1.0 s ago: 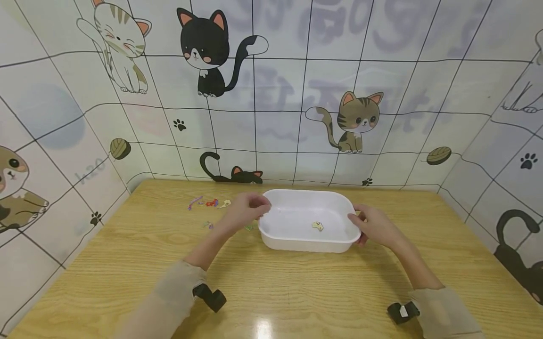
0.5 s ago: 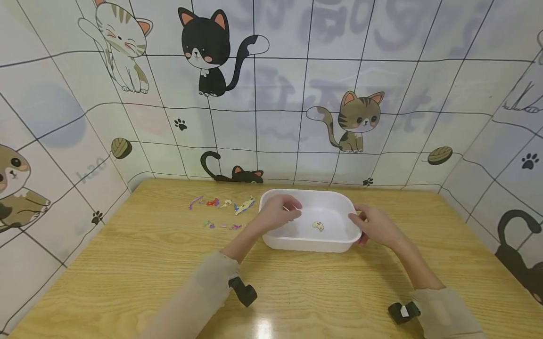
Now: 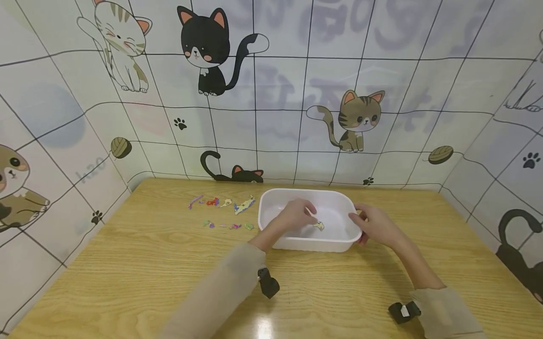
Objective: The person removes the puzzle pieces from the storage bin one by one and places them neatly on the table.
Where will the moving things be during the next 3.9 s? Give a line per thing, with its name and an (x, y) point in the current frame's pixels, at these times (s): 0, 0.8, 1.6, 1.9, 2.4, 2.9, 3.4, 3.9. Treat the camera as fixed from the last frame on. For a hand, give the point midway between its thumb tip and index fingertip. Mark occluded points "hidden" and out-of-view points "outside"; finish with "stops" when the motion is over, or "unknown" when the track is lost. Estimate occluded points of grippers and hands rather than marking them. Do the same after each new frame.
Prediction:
small cream-yellow puzzle piece: (319, 226) (320, 227) (306, 213) (292, 206) (250, 205) (208, 215) (194, 222) (194, 224)
left hand: (320, 219) (321, 226) (308, 211) (292, 205) (251, 203) (211, 211) (194, 220) (193, 220)

